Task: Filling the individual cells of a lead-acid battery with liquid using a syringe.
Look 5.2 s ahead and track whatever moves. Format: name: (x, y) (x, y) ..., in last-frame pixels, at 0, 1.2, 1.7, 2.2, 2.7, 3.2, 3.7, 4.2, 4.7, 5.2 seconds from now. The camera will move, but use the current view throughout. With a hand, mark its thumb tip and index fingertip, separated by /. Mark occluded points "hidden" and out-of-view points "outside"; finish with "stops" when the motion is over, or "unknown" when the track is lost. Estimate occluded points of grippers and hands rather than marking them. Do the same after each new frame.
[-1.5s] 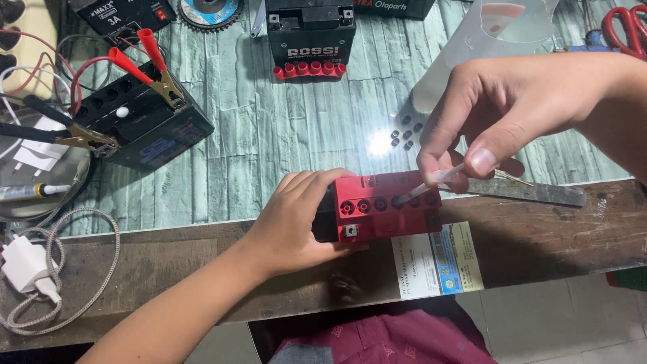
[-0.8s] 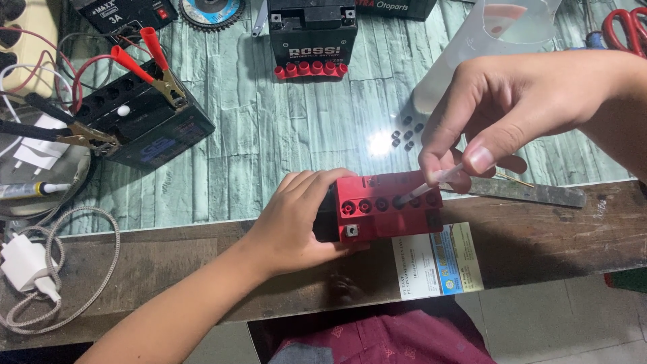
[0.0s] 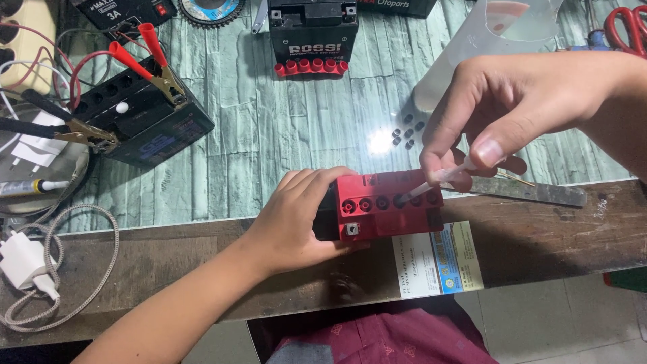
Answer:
thin clear plastic syringe: (438, 179) (437, 179) (437, 182) (438, 184) (449, 169) (597, 3) (613, 11) (599, 16) (576, 10) (556, 11)
left hand: (363, 247)/(351, 175) (362, 248)/(350, 175) (362, 248)/(351, 175) (363, 248)/(350, 174) (362, 248)/(350, 175) (366, 248)/(352, 173) (365, 240)/(358, 159) (506, 71)/(472, 72) (571, 23)/(561, 12) (554, 22)/(543, 16)
right hand: (475, 165)/(439, 186) (462, 170)/(441, 188) (462, 178)/(448, 193) (470, 182)/(451, 194) (499, 177)/(455, 176) outside outside outside (593, 3)/outside (568, 4)/outside

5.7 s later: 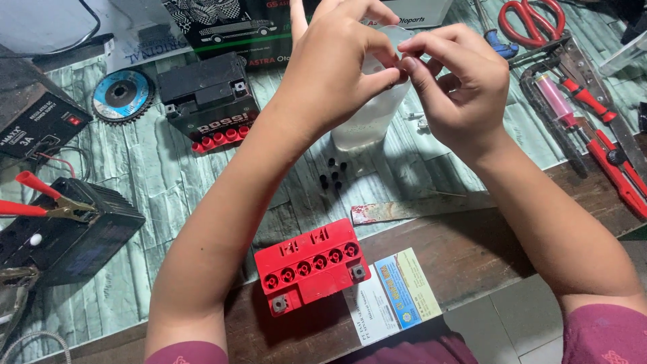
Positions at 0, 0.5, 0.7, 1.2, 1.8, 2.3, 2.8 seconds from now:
thin clear plastic syringe: (397, 61) (399, 65) (400, 65) (407, 68) (412, 72) (415, 72) (405, 66)
left hand: (405, 72)/(393, 78) (403, 76)/(393, 77) (406, 75)/(394, 78) (410, 84)/(396, 83) (412, 86)/(400, 86) (411, 86)/(401, 87) (406, 79)/(396, 77)
right hand: (407, 54)/(401, 46) (409, 52)/(405, 47) (411, 51)/(407, 44) (430, 37)/(428, 29) (459, 14)/(452, 10) outside/(478, 20) (452, 30)/(466, 26)

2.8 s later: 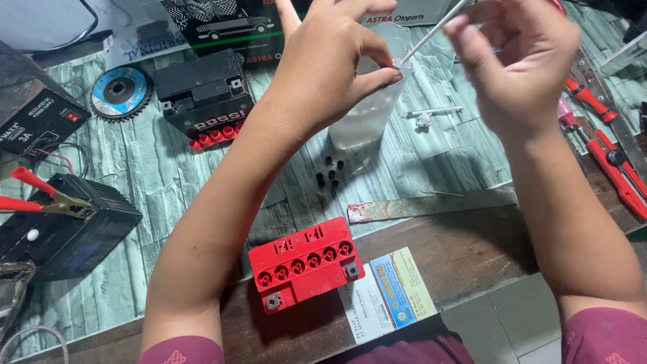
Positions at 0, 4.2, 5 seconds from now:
thin clear plastic syringe: (401, 63) (430, 62) (452, 55)
left hand: (402, 76)/(392, 74) outside (271, 311)/(253, 225)
right hand: (449, 27)/(462, 22) (433, 69)/(405, 66) outside/(433, 49)

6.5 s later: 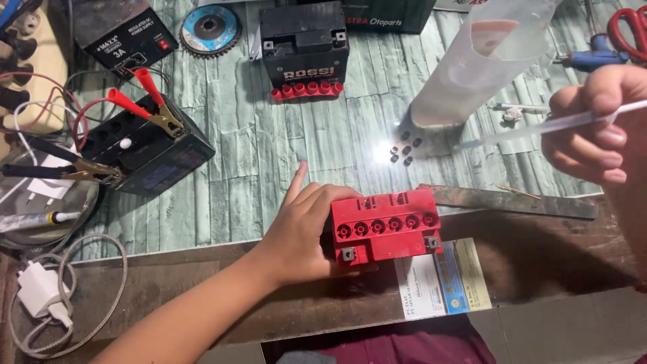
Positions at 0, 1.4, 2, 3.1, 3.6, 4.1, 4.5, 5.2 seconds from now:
thin clear plastic syringe: (576, 120) (443, 207) (427, 215) stops
right hand: (618, 102)/(607, 113) (548, 146)/(439, 227) (501, 174)/(420, 238) (505, 210)/(428, 244) (460, 182)/(428, 239) (486, 187)/(434, 239) (499, 208)/(432, 239) (507, 196)/(425, 230)

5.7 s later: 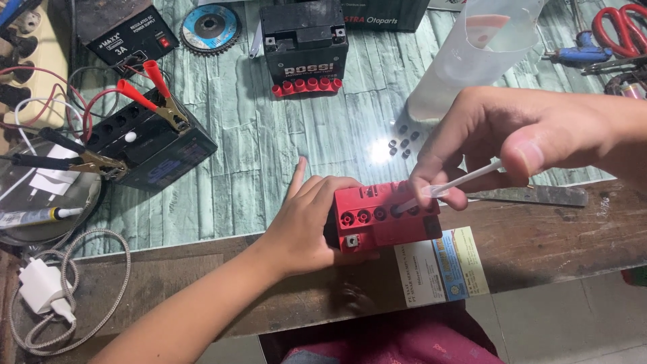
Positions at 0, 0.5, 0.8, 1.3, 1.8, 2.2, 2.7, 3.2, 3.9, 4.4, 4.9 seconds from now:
thin clear plastic syringe: (437, 190) (434, 191) (433, 192) (431, 194) (431, 194) (431, 195) (430, 194) (430, 194) (427, 196) stops
right hand: (516, 160)/(426, 211) (493, 168)/(427, 208) (490, 171)/(427, 211) (480, 174)/(430, 216) (473, 179)/(431, 215) (470, 183)/(430, 215) (466, 184)/(432, 217) (458, 187)/(430, 215) (451, 188)/(433, 222) (445, 192)/(428, 216) (440, 193)/(425, 213)

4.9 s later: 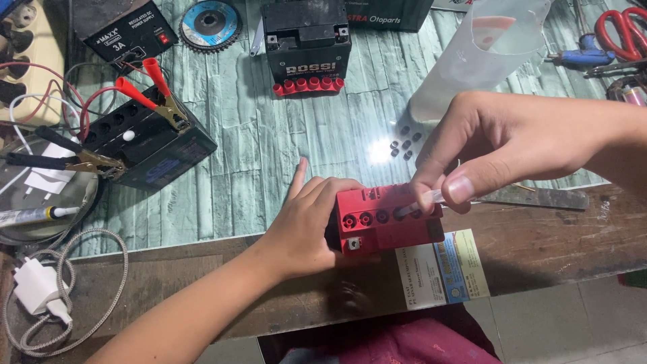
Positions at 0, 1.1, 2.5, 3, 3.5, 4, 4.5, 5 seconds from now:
thin clear plastic syringe: (427, 200) (420, 206) (409, 207) (409, 208) (409, 210) (414, 207) (416, 206) (440, 185)
right hand: (447, 199)/(429, 217) (441, 206)/(428, 224) (420, 207)/(437, 227) (423, 208)/(421, 223) (423, 217)/(436, 234) (431, 211)/(439, 227) (439, 202)/(434, 215) (469, 206)/(447, 199)

